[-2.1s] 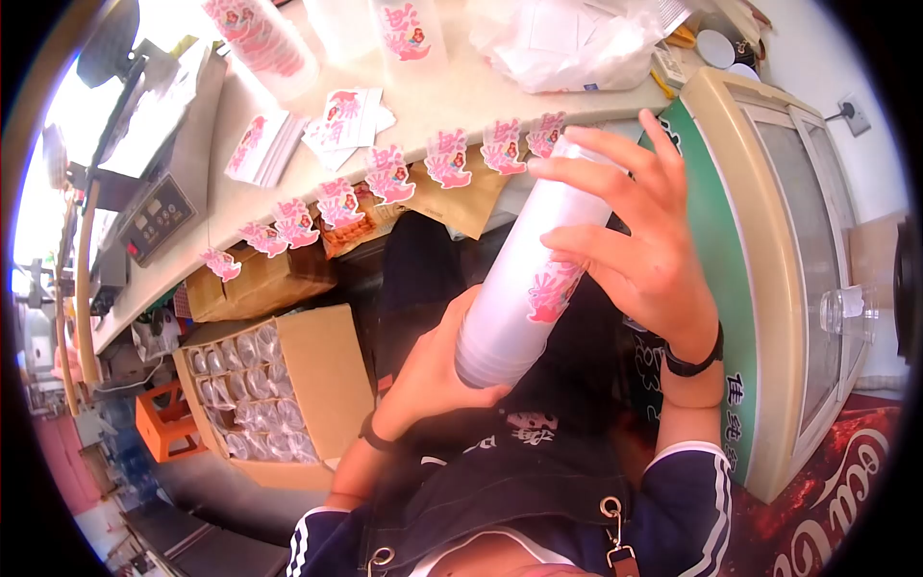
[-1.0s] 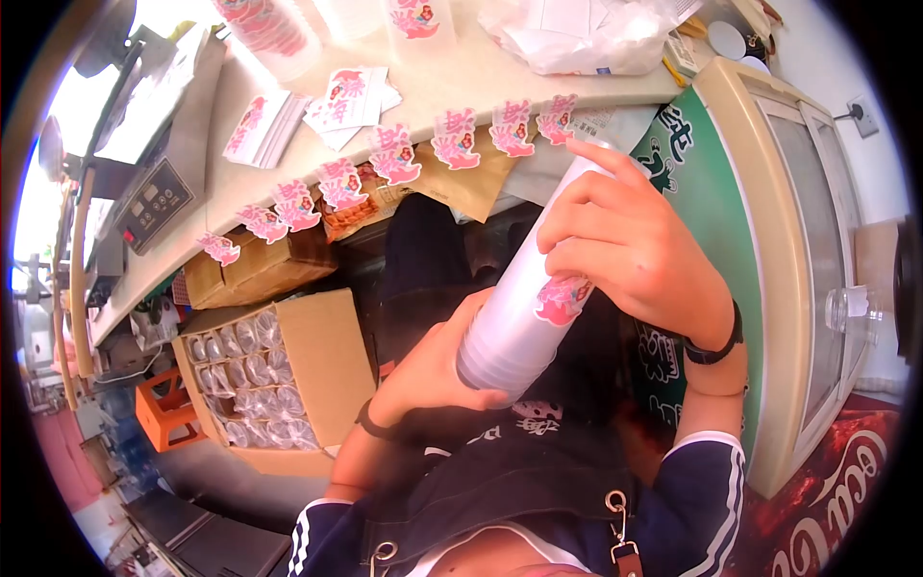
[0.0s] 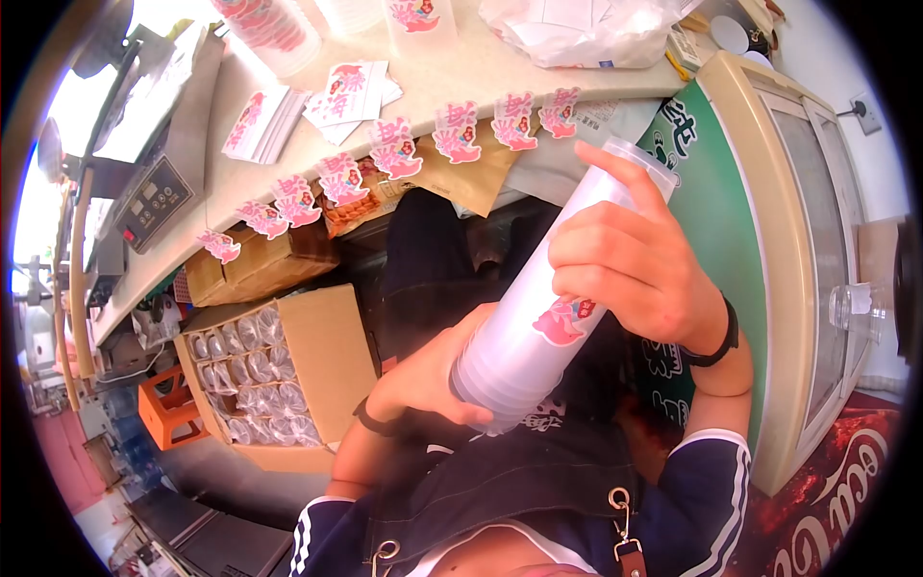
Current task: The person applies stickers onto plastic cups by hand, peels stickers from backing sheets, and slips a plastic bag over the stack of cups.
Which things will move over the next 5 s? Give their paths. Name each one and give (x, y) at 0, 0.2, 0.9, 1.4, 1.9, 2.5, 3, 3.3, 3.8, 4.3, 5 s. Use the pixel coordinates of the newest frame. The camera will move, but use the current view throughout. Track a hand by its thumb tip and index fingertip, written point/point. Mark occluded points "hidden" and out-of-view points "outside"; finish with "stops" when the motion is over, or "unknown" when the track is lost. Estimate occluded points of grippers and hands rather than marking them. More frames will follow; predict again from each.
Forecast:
stack of frosted plastic cups: (551, 296) (551, 297) (566, 295) (570, 295) (575, 299) (581, 301) (586, 298) (542, 236) (557, 249) (571, 254) (561, 240)
pink logo sticker: (565, 314) (568, 314) (570, 348) (573, 357) (579, 357) (573, 366) (537, 289) (521, 258) (554, 264) (580, 268) (565, 268)
right hand: (571, 288)/(575, 281) (571, 285)/(578, 281) (587, 347)/(581, 323) (587, 349)/(584, 327) (602, 350)/(593, 328) (602, 361)/(591, 333) (604, 366)/(591, 342) (541, 269)/(718, 62) (562, 286)/(653, 90) (590, 199)/(635, 111) (557, 202)/(592, 112)

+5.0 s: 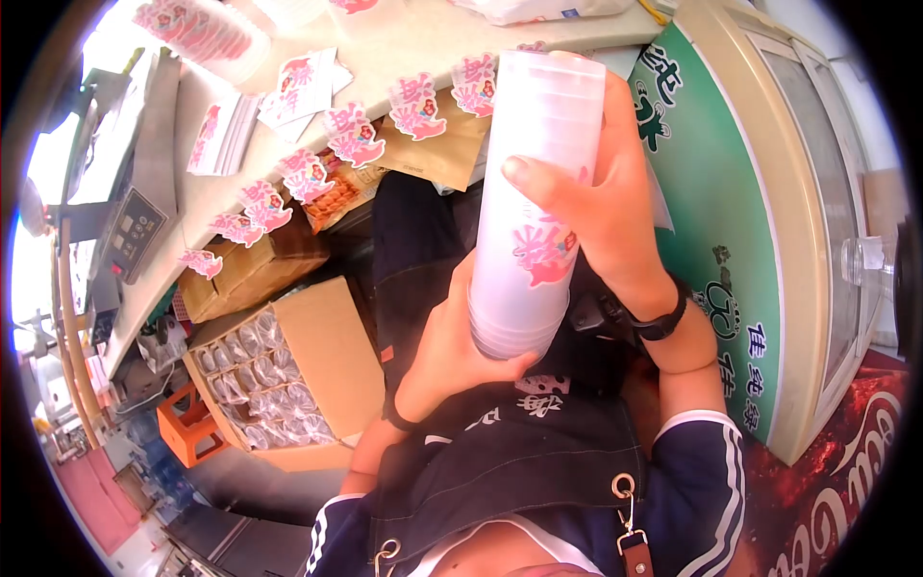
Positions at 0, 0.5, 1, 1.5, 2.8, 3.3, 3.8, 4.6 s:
stack of frosted plastic cups: (534, 209) (503, 196) (427, 176) (319, 224) (376, 213) (405, 192) (475, 196) (518, 209)
frosted plastic cup: (541, 180) (506, 166) (321, 4) outside outside stops
frosted plastic cup: hidden hidden hidden hidden hidden hidden (476, 179) (516, 192)
pink logo sticker: (548, 238) (532, 187) (425, 59) outside outside stops
pink logo sticker: (520, 74) (520, 74) (520, 74) (520, 74) (529, 80) (542, 138) (466, 212) (529, 218)
left hand: (532, 354)/(486, 243) (531, 323)/(464, 233) (483, 292)/(404, 203) (415, 327)/(340, 262) (458, 317)/(387, 243) (466, 308)/(402, 229) (504, 339)/(456, 233) (520, 351)/(489, 245)
right hand: (514, 169)/(548, 61) (460, 220)/(565, 78) (307, 141)/outside outside (537, 55)/(544, 42) (543, 115)/(593, 99) (443, 182)/outside (484, 189)/(521, 44)

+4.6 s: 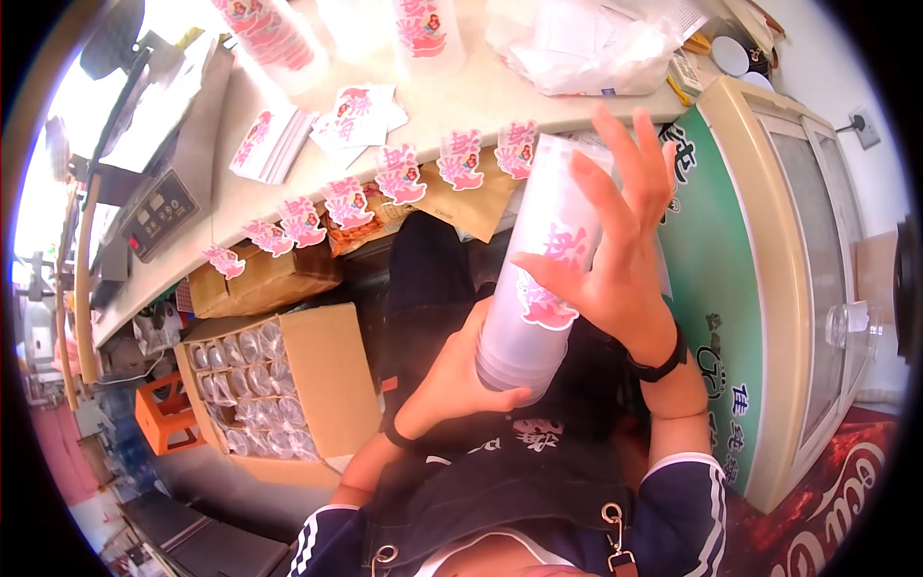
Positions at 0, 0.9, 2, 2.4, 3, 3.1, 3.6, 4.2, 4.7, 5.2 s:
stack of frosted plastic cups: (541, 267) (506, 246) (372, 256) (401, 244) (459, 239) (472, 249) (493, 259) (520, 261) (512, 254) (445, 250)
frosted plastic cup: (545, 252) (516, 229) (413, 10) stops
frosted plastic cup: hidden hidden hidden hidden (458, 224) (470, 234) (494, 244) (518, 250) (517, 237) outside
pink logo sticker: (554, 277) (530, 255) (415, 14) stops
pink logo sticker: (516, 150) (516, 150) (516, 150) (492, 152) (416, 269) (424, 268) (461, 278) (518, 286) (524, 275) (473, 144)
left hand: (527, 392)/(510, 296) (526, 371)/(474, 264) (424, 350)/(372, 285) (450, 353)/(399, 277) (489, 350)/(438, 265) (498, 369)/(457, 278) (509, 387)/(470, 289) (519, 382)/(479, 289) (524, 372)/(467, 275) (484, 353)/(423, 272)
right hand: (524, 248)/(585, 141) (463, 271)/(569, 106) (484, 105)/(485, 81) (531, 130)/(535, 123) (473, 271)/(501, 235) (468, 260)/(482, 213) (479, 221)/(572, 26) (512, 229)/(534, 93) (467, 312)/(590, 173) unknown

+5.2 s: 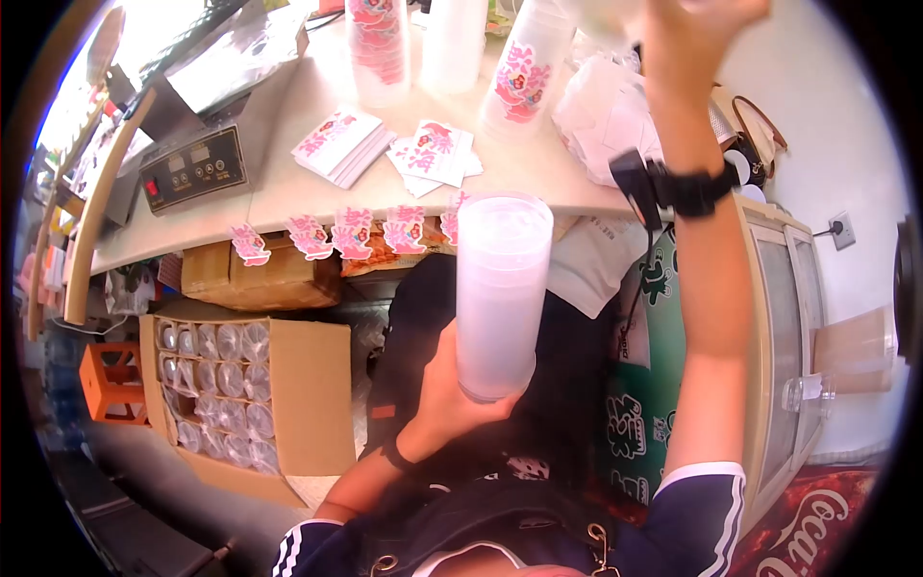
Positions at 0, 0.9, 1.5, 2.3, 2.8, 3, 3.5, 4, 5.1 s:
stack of frosted plastic cups: (500, 296) (439, 284) (496, 290) (548, 314) (501, 285) (437, 296) (369, 277) (434, 273) (528, 311)
frosted plastic cup: (613, 14) (531, 74) (531, 74) (531, 74) (531, 74) hidden hidden hidden hidden
frosted plastic cup: hidden (437, 275) (496, 278) (549, 304) (644, 17) (551, 34) (533, 58) stops
frosted plastic cup: hidden hidden hidden hidden hidden hidden (366, 269) (433, 264) (541, 265)
pink logo sticker: (571, 224) (530, 72) (530, 72) (530, 72) (530, 72) hidden hidden hidden hidden
pink logo sticker: (514, 222) (506, 224) (509, 305) (558, 328) (560, 65) (551, 6) (529, 62) stops
pink logo sticker: (454, 219) (454, 219) (454, 219) (454, 219) (458, 219) (460, 219) (464, 219) (472, 305) (539, 317)
left hand: (516, 391)/(476, 311) (476, 373)/(428, 307) (512, 391)/(474, 315) (534, 414)/(506, 332) (518, 404)/(479, 292) (475, 407)/(436, 315) (422, 368)/(376, 297) (471, 360)/(422, 280) (524, 406)/(476, 287)
right hand: outside (534, 228)/(543, 221) (506, 316)/(579, 206) (525, 312)/(616, 215) unknown

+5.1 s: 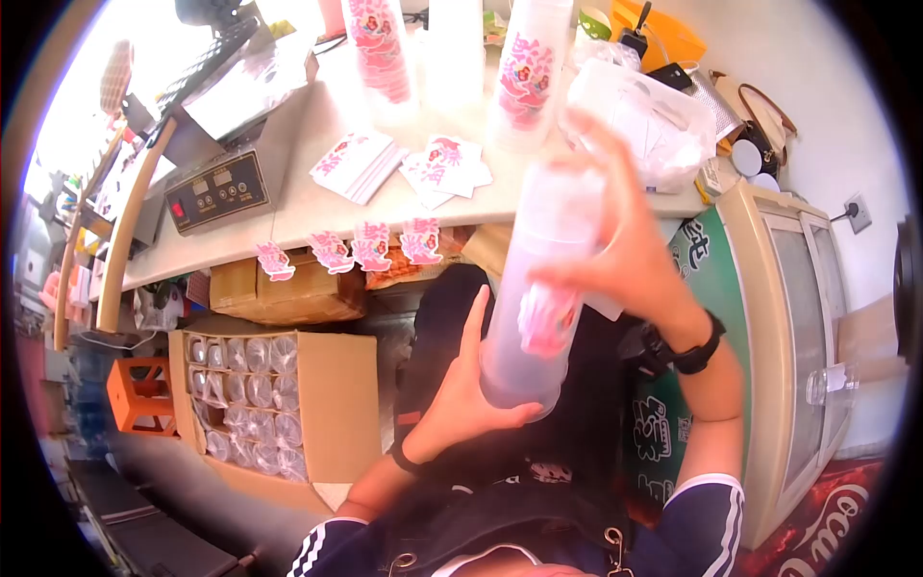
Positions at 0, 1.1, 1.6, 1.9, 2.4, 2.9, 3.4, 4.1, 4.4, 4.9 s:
stack of frosted plastic cups: (534, 310) (369, 303) (359, 303) (417, 291) (503, 334) (524, 333) (515, 317) (419, 316) (389, 317) (319, 335)
frosted plastic cup: (548, 267) (522, 64) (522, 64) (522, 64) (522, 64) (522, 64) (522, 64) hidden hidden hidden
frosted plastic cup: hidden (369, 295) (358, 296) (418, 283) (505, 322) (528, 321) (638, 22) (534, 42) (544, 44) (539, 61)
pink logo sticker: (548, 317) (520, 65) (520, 65) (520, 65) (520, 65) (520, 65) (520, 65) hidden hidden hidden
pink logo sticker: (421, 241) (421, 241) (415, 251) (444, 332) (494, 348) (529, 343) (651, 20) (520, 52) (533, 57) (534, 62)
left hand: (538, 406)/(487, 291) (418, 365)/(372, 306) (412, 359)/(370, 313) (456, 358)/(415, 302) (510, 423)/(489, 328) (526, 422)/(508, 334) (527, 426)/(448, 282) (458, 404)/(409, 298) (436, 400)/(384, 305) (381, 384)/(317, 322)
right hand: (535, 252)/(573, 110) (428, 252)/(435, 251) (430, 247)/(432, 240) (455, 319)/(458, 298) (467, 381)/(413, 316) (489, 368)/(452, 367) (597, 10)/outside (500, 64)/outside (521, 79)/outside (377, 228)/(386, 231)

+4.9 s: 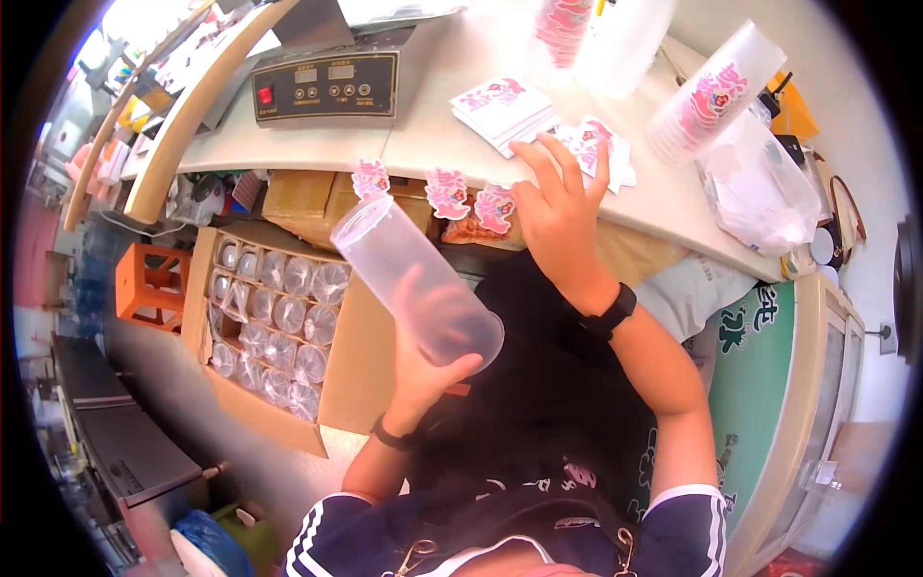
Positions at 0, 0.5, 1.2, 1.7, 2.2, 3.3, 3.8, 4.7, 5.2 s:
stack of frosted plastic cups: (418, 286) (549, 304) (627, 346) (636, 357) (665, 325) hidden hidden hidden hidden
stack of stickered plastic cups: (712, 97) (712, 97) (712, 97) (712, 97) (712, 97) (712, 97) (712, 97) (728, 80) outside
tall stack of plain plastic cups: (629, 46) (629, 46) (629, 46) (629, 46) (629, 46) (641, 21) (670, 22) (775, 154) (765, 158)
pink logo sticker: (495, 208) (540, 310) (659, 361) (670, 367) (652, 348) (735, 80) (735, 80) (725, 78) hidden
left hand: (483, 360)/(414, 268) (557, 398)/(554, 315) (619, 436)/(616, 331) (622, 436)/(624, 340) (644, 414)/(625, 299) (522, 307)/(516, 260) (534, 318)/(531, 272) (722, 147)/(685, 91) (758, 8)/outside
right hand: (520, 189)/(529, 196) (557, 308)/(585, 238) (661, 344)/(728, 294) (691, 327)/(747, 277) (636, 373)/(737, 301) (594, 44)/(669, 50) (608, 58)/(666, 36) (729, 204)/(749, 185) (727, 207)/(750, 185)

